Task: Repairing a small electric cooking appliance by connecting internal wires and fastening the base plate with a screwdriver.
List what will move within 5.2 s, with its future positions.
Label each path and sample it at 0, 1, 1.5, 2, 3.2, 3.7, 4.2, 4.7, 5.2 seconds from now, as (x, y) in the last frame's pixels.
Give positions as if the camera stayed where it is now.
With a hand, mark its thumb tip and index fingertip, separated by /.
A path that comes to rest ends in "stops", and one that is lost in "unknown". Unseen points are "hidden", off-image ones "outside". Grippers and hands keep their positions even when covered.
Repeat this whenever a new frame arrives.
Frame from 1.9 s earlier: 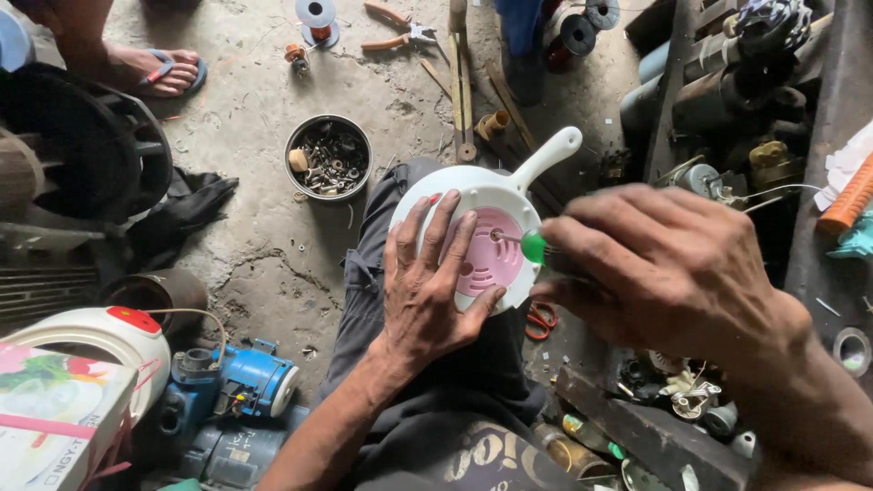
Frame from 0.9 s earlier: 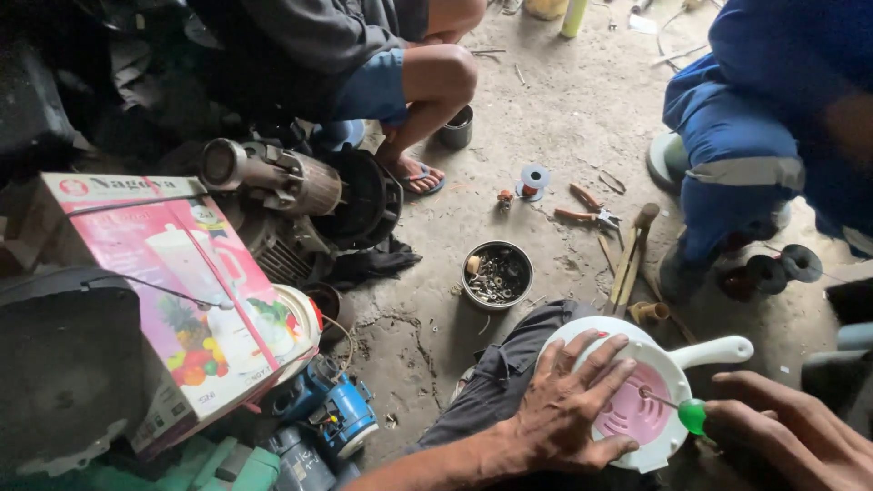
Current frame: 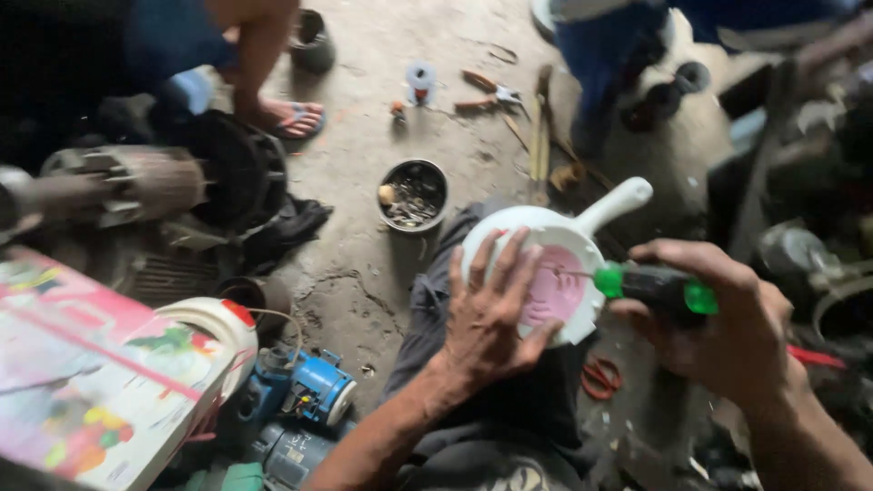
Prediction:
white electric cooking pot with pink base plate: (536, 277) (527, 255) (539, 268) (543, 268) (545, 275) (546, 277) (540, 276) (545, 281) (539, 277)
green and black screwdriver: (630, 282) (612, 283) (619, 311) (614, 284) (618, 285) (619, 284) (684, 306) (623, 321) (726, 369)
left hand: (555, 323)/(537, 249) (566, 301)/(535, 231) (561, 321)/(536, 229) (550, 319)/(537, 243) (534, 272)/(537, 257) (533, 275)/(537, 253) (543, 324)/(540, 255) (537, 325)/(541, 259) (544, 330)/(541, 255)
right hand: (616, 313)/(682, 248) (578, 294)/(596, 236) (588, 315)/(598, 281) (561, 310)/(590, 252) (573, 275)/(582, 256) (576, 277)/(583, 258) (630, 296)/(659, 253) (577, 327)/(590, 284) (746, 418)/(854, 439)

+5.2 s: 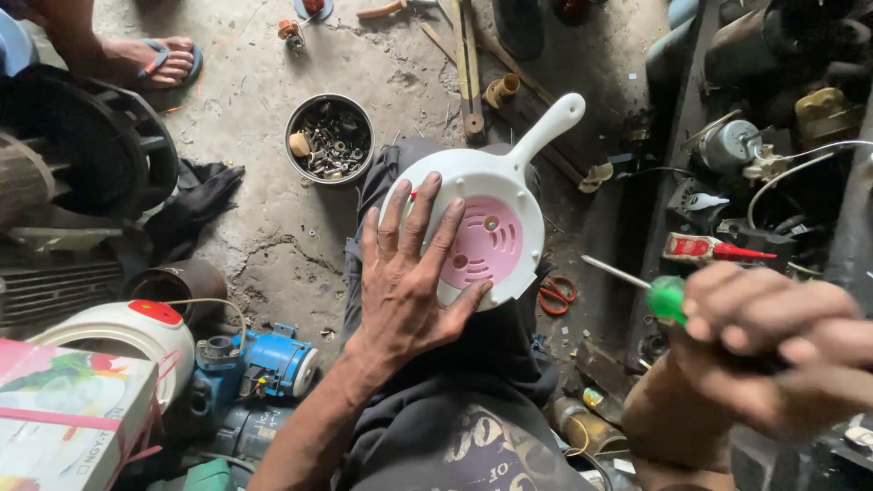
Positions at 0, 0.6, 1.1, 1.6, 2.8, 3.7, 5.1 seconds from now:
white electric cooking pot with pink base plate: (467, 228) (462, 232) (462, 231) (464, 225) (438, 235) (479, 218) (480, 228)
green and black screwdriver: (671, 300) (554, 256) (553, 250) (549, 238) (535, 233) (592, 239) (852, 354)
small metal screw: (491, 224) (480, 229) (477, 229) (483, 223) hidden (513, 211) (501, 223)
left hand: (484, 283)/(463, 203) (481, 287)/(459, 207) (485, 288)/(462, 206) (484, 286)/(461, 201) (503, 263)/(466, 193) (470, 271)/(456, 209) (479, 277)/(455, 220)
right hand: (695, 349)/(807, 357) (694, 278)/(671, 272) (621, 304)/(639, 248) (533, 287)/(596, 229) (541, 265)/(586, 217) (590, 288)/(659, 246) (834, 259)/(827, 242)

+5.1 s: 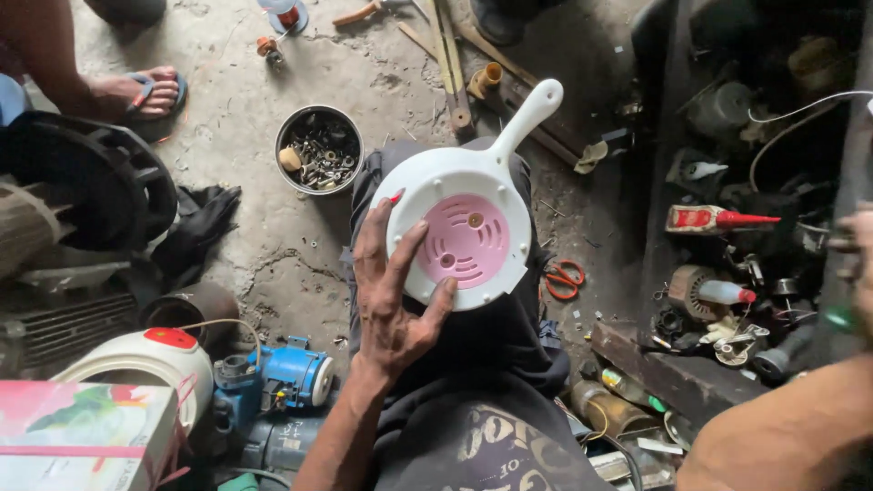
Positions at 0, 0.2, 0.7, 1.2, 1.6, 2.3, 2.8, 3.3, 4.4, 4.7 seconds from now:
white electric cooking pot with pink base plate: (454, 226) (452, 228) (435, 229) (438, 228) stops
green and black screwdriver: (839, 318) (653, 299) (526, 251) hidden hidden hidden hidden hidden hidden hidden
small metal screw: hidden (609, 236) (464, 256) (440, 259) (437, 262) (429, 264) (430, 265) hidden hidden (441, 262)
right hand: (815, 224)/(808, 207) (620, 267)/(626, 239) (486, 270)/(475, 269) (462, 257)/(451, 249) (455, 254)/(443, 254) (439, 260)/(430, 265) (438, 258)/(436, 259) (446, 255)/(439, 263) (440, 257)/(440, 266) (479, 249)/(471, 249)

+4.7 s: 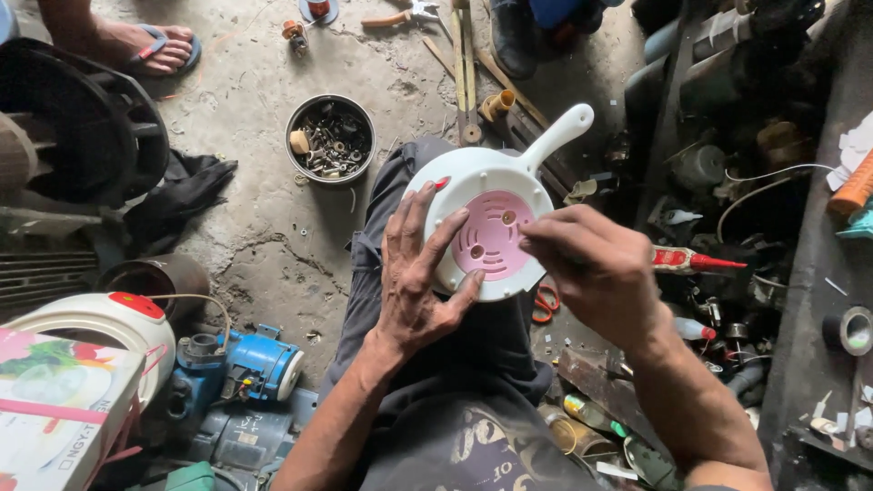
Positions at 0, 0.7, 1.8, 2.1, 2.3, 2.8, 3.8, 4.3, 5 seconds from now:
green and black screwdriver: hidden (548, 275) (531, 277) (529, 273) (524, 276) (520, 269) (531, 273) (522, 257) (528, 290)
left hand: (484, 273)/(467, 212) (480, 276)/(464, 214) (483, 274)/(469, 211) (483, 274)/(468, 209) (484, 274)/(468, 209) (506, 294)/(467, 209) (505, 290)/(464, 208) (511, 312)/(467, 208) (516, 313)/(473, 213)
right hand: (529, 237)/(524, 234) (655, 294)/(647, 307) (541, 327)/(548, 281) (557, 340)/(524, 279) (526, 324)/(545, 272) (559, 322)/(530, 277) (555, 325)/(542, 263) (569, 301)/(528, 272) (546, 352)/(530, 299)

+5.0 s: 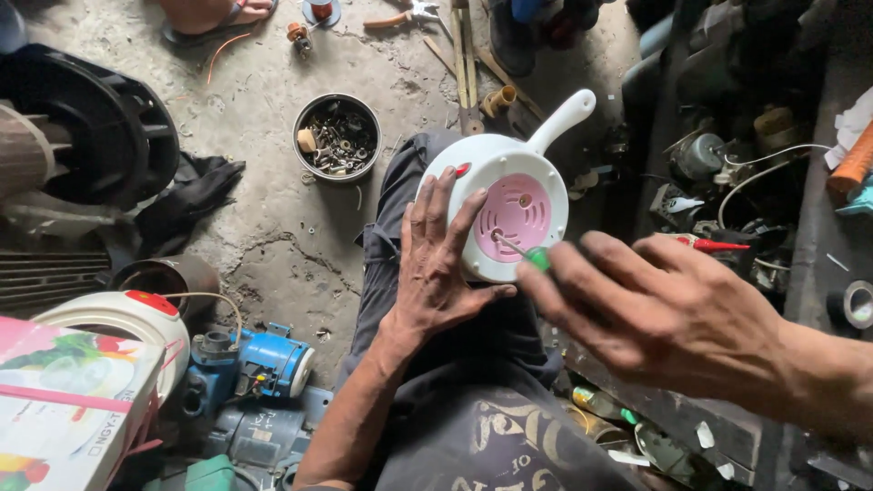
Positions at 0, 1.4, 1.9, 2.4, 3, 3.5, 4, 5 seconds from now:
white electric cooking pot with pink base plate: (495, 209) (500, 204) (509, 200) (518, 205) (514, 207) (510, 207) (513, 210) (516, 211)
green and black screwdriver: (539, 259) (571, 245) (566, 241) (575, 251) (581, 264) (599, 264) (609, 283) (604, 269)
small metal screw: (496, 235) (531, 229) (537, 231) (543, 233) (537, 238) (531, 239) (538, 241) (547, 237)
small metal screw: (525, 200) hidden hidden (547, 201) stops
left hand: (522, 294)/(481, 195) (521, 304)/(529, 190) (509, 295)/(553, 184) (523, 284)/(552, 185) (525, 278)/(538, 179) (526, 282)/(533, 183) (532, 285)/(534, 190) (533, 286)/(529, 192)
right hand: (557, 320)/(541, 267) (586, 274)/(587, 245) (593, 271)/(584, 244) (609, 285)/(590, 256) (589, 298)/(609, 262) (606, 278)/(629, 241) (610, 295)/(640, 272) (614, 299)/(627, 272)

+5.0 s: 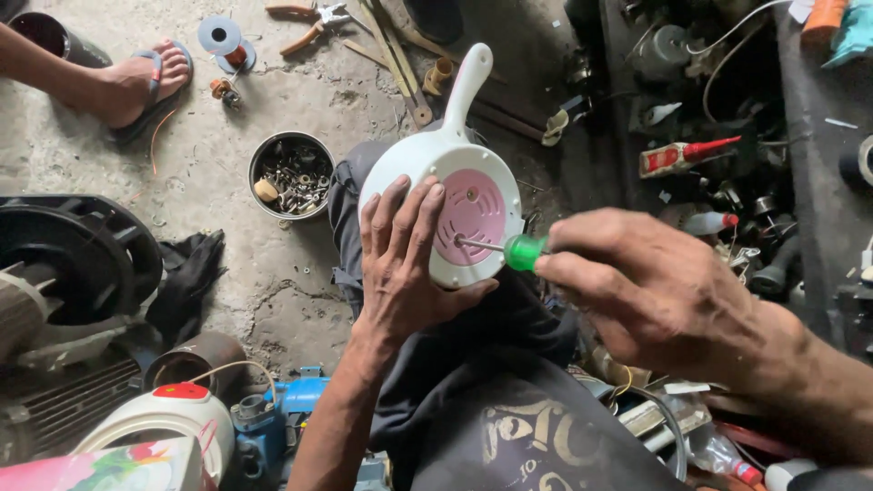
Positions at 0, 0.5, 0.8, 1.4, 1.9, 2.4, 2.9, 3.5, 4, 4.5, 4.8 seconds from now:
green and black screwdriver: (529, 254) (527, 250) (529, 257) (551, 275) (540, 262) (526, 274) (522, 265) (522, 277) (538, 270) (548, 272) (556, 278)
small metal screw: (460, 240) (459, 232) (459, 236) (467, 252) (469, 250) (469, 252) (465, 257) (470, 263) (468, 261) (471, 260) (478, 254)
small metal screw: (472, 194) (471, 190) (473, 195) (471, 212) (468, 211) (469, 211) (464, 211) (467, 210) (463, 212) (470, 212) (475, 208)
left hand: (495, 274)/(442, 189) (498, 282)/(443, 189) (454, 298)/(414, 180) (472, 280)/(409, 227) (475, 282)/(409, 227) (477, 283)/(406, 227) (476, 284)/(401, 221) (473, 298)/(423, 225) (465, 304)/(450, 221) (476, 293)/(432, 228) (488, 294)/(411, 215)
right hand: (551, 280)/(551, 250) (539, 292)/(540, 251) (558, 296)/(560, 269) (559, 302)/(572, 263) (553, 296)/(557, 257) (547, 315)/(551, 291) (552, 294)/(533, 270) (563, 308)/(540, 297) (566, 301)/(562, 274) (561, 294)/(575, 257) (571, 310)/(583, 272)

